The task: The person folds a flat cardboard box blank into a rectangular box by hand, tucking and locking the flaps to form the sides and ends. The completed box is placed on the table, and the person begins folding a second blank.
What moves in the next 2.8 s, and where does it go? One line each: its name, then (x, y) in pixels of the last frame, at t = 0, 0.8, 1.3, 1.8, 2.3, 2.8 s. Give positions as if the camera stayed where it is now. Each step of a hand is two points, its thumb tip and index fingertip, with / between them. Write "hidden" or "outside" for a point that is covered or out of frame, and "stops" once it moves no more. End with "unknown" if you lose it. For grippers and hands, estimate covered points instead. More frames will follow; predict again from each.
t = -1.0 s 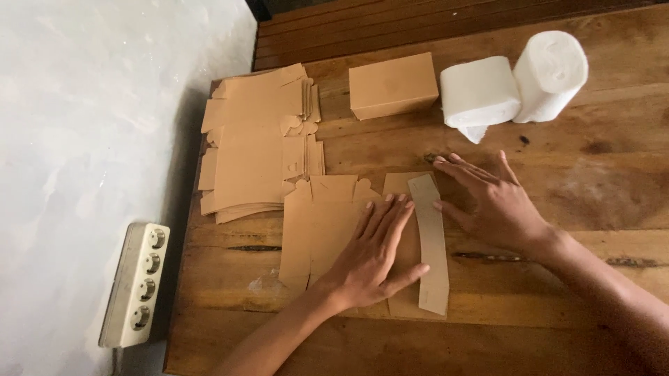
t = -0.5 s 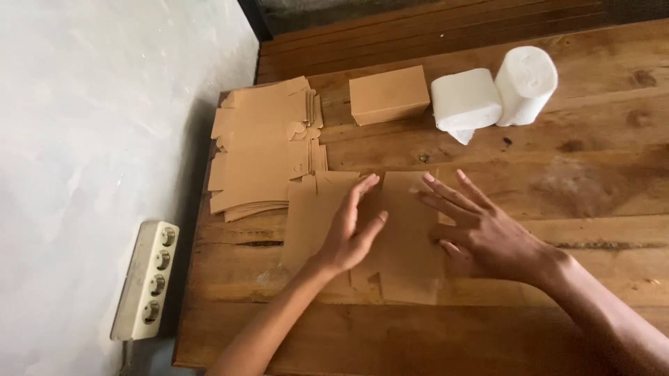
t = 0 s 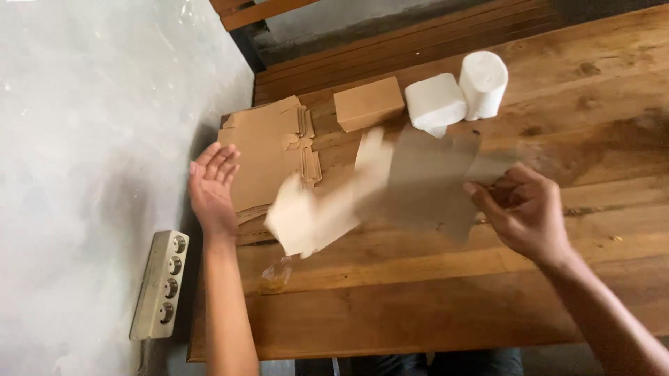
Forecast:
flat cardboard box blank: (382, 188) (391, 209) (385, 198) (388, 192) stops
left hand: (193, 166)/(218, 146) (412, 251)/(404, 204) (411, 250)/(403, 201) (421, 255)/(396, 191) stops
right hand: (470, 188)/(505, 204) (466, 271)/(458, 254) (427, 257)/(413, 240) (432, 270)/(400, 214) (425, 250)/(399, 202) (429, 255)/(402, 202)

